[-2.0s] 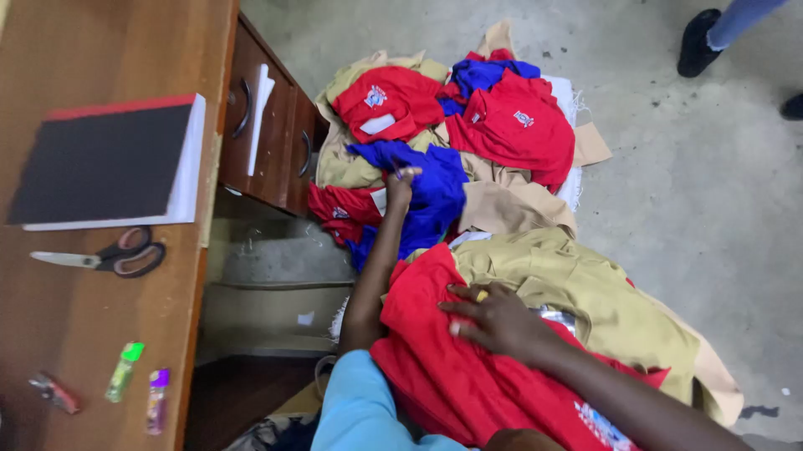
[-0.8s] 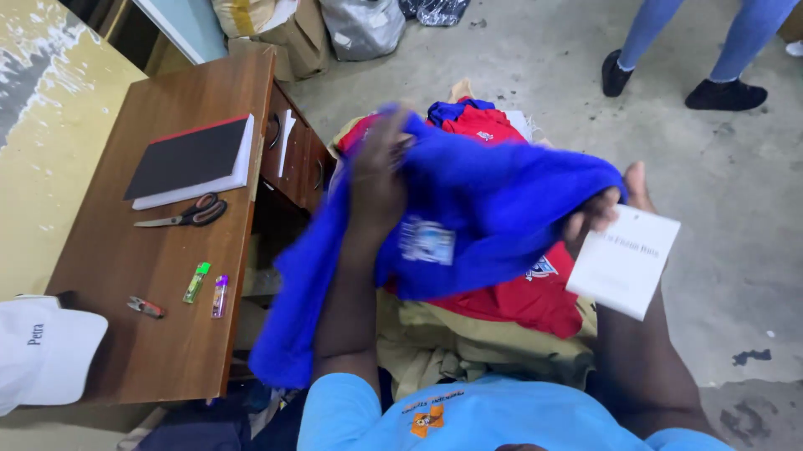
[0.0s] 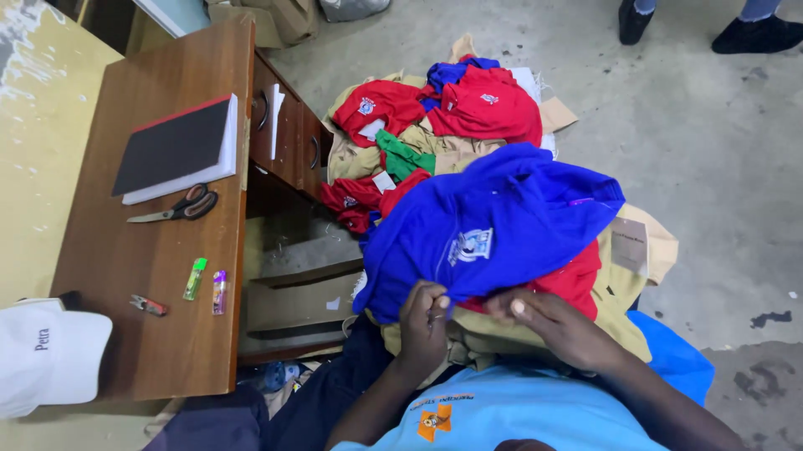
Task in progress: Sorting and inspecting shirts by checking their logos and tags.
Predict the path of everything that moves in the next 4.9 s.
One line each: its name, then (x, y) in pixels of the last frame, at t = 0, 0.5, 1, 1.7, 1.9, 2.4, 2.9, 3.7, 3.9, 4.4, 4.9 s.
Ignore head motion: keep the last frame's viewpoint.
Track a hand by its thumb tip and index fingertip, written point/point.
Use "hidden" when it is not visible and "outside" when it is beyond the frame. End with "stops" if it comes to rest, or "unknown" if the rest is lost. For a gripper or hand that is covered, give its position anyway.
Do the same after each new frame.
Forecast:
royal blue polo shirt with crest: (483, 232) (488, 254) stops
purple thread snips: (435, 313) (419, 269) (518, 279) (522, 272) (522, 281) (524, 276) (519, 277) (520, 270) (518, 281) (535, 287) (533, 285)
left hand: (442, 297)/(446, 298) (422, 258)/(396, 237) (520, 291)/(517, 261) (523, 285)/(516, 259) (524, 292)/(518, 266) (535, 294)/(529, 267) (520, 285)/(514, 260) (520, 281)/(516, 259) (519, 288)/(513, 261) (538, 297)/(530, 275) (538, 294)/(533, 274)
right hand: (513, 304)/(495, 322) (553, 284)/(545, 269) (553, 279)/(551, 260) (551, 266)/(556, 250) (550, 265)/(554, 249) (553, 261)/(554, 246) (554, 267)/(555, 251) (552, 264)/(552, 246) (555, 274)/(555, 251) stops

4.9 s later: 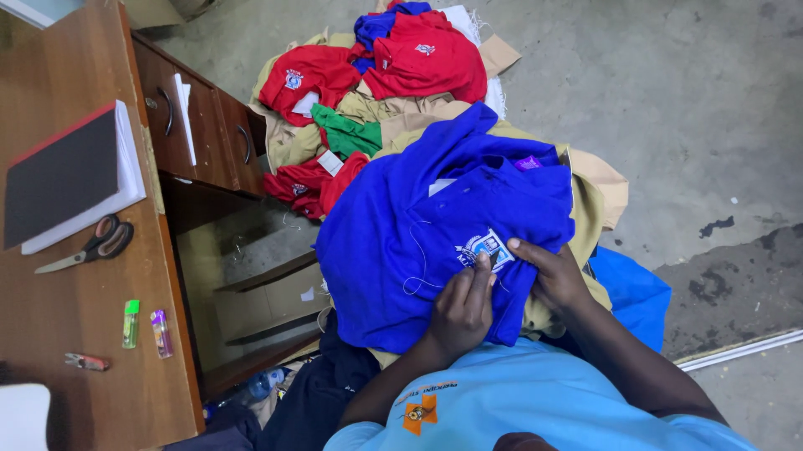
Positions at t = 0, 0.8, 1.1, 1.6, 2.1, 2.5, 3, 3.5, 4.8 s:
purple thread snips: (485, 268) (481, 265) (480, 259) (477, 259) (474, 265) (479, 258) (478, 263) (457, 257) (472, 275)
left hand: (492, 276)/(484, 256) (483, 273)/(473, 258) (483, 272)/(475, 254) (481, 270)/(468, 254) (478, 275)/(464, 253) (483, 269)/(473, 252) (471, 274)/(474, 252) (463, 266)/(477, 249) (472, 284)/(466, 259)
right hand: (514, 245)/(512, 220) (518, 240)/(520, 213) (516, 240)/(518, 215) (519, 240)/(524, 217) (507, 240)/(505, 212) (508, 238)/(505, 211) (491, 241)/(494, 210) (496, 236)/(502, 211) (505, 241)/(508, 212)

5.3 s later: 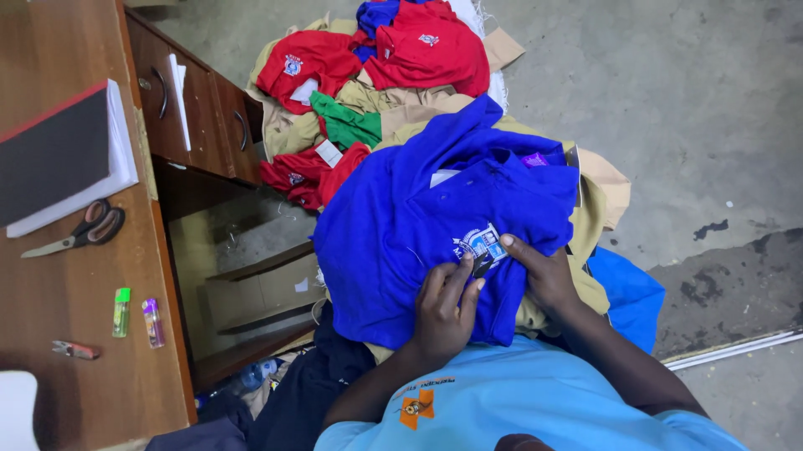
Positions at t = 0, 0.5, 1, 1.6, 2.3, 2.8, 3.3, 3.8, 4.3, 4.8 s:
purple thread snips: (479, 268) (485, 268) (475, 264) (452, 249) (451, 242) (449, 241) (449, 248) (455, 262) (458, 267) (454, 260)
left hand: (480, 280)/(471, 256) (483, 279)/(478, 258) (474, 275)/(470, 259) (455, 260)/(473, 241) (458, 251)/(475, 240) (458, 249)/(472, 237) (446, 257)/(446, 231) (453, 273)/(449, 249) stops
right hand: (506, 238)/(511, 210) (507, 235)/(512, 207) (505, 238)/(510, 211) (500, 238)/(508, 211) (500, 239)/(506, 213) (498, 237)/(504, 211) (509, 239)/(513, 209) (498, 246)/(497, 223) (504, 243)/(500, 221) (519, 251)/(513, 231)

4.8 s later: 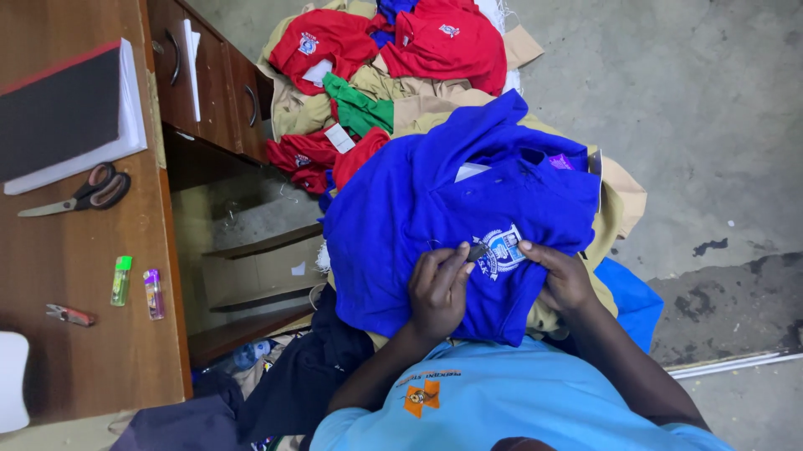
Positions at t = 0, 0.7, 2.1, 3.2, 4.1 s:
left hand: (471, 263)/(469, 246) (466, 271)/(460, 249) (470, 257)/(465, 242) (490, 257)/(483, 216) (474, 262)/(480, 239)
right hand: (532, 250)/(527, 229) (539, 249)/(520, 229) (545, 247)/(522, 230) (518, 252)/(518, 220) (507, 261)/(509, 235)

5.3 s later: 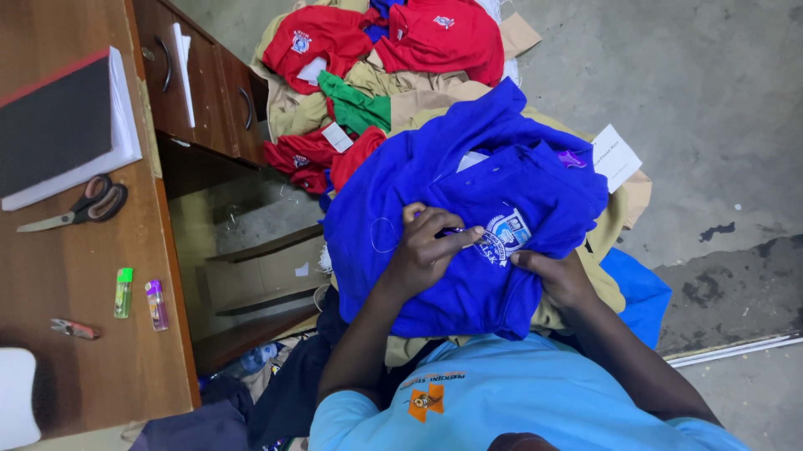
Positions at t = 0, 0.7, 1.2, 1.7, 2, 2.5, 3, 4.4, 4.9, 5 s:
purple thread snips: (457, 236) (476, 255) (465, 249) (458, 243) (462, 238) (463, 236) (477, 277) (480, 264) stops
left hand: (471, 243)/(482, 235) (477, 262)/(485, 241) (472, 256)/(482, 235) (471, 255)/(483, 236) (475, 252)/(486, 235) (468, 244)/(485, 235) (481, 285)/(475, 260) stops
right hand: (511, 256)/(513, 228) (509, 253)/(514, 219) (507, 252)/(515, 218) (508, 251)/(515, 221) (509, 250)/(515, 219) (506, 252)/(514, 221) (512, 240)/(524, 218) (511, 247)/(516, 223) stops

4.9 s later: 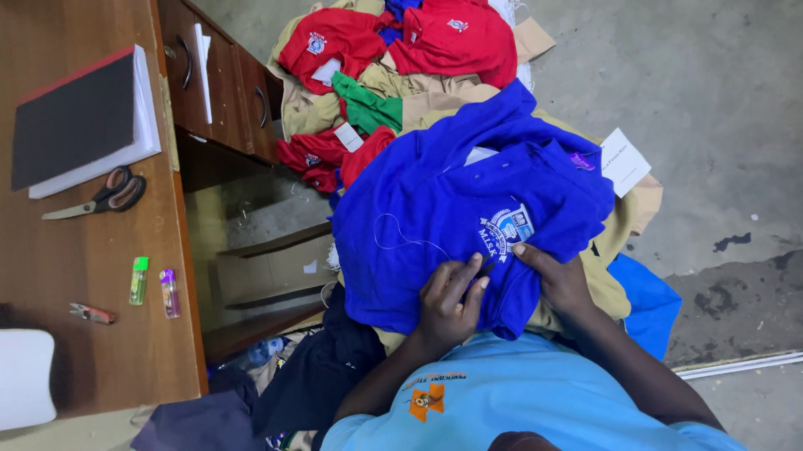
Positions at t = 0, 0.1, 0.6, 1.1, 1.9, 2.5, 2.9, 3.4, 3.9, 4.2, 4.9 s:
royal blue polo shirt with crest: (468, 213) (465, 216) (468, 216) (464, 217) (464, 218) (467, 217) (467, 217) (477, 203) (465, 212) (488, 212) (472, 220)
purple thread snips: (483, 269) (482, 269) (482, 273) (482, 262) (418, 203) (463, 230) (489, 246) (303, 308) (166, 355) stops
purple lighter: (169, 293) (169, 293) (169, 293) (169, 293) (169, 293) (169, 293) (169, 293) (169, 293) (159, 288) (249, 234) (464, 250)
left hand: (485, 279)/(480, 257) (484, 280)/(480, 258) (483, 279)/(480, 257) (481, 272)/(479, 253) (428, 203)/(416, 168) (434, 223)/(444, 195) (493, 261)/(478, 213) (229, 262)/(230, 250) (159, 295)/(137, 296) (259, 240)/(260, 242) (461, 232)/(475, 264)
right hand: (521, 250)/(526, 223) (521, 250)/(526, 224) (520, 249)/(526, 226) (523, 250)/(523, 224) (539, 271)/(531, 248) (548, 264)/(540, 249) (547, 268)/(542, 245) (566, 233)/(563, 222) (536, 235)/(532, 227) (557, 250)/(559, 232) (547, 272)/(549, 245)

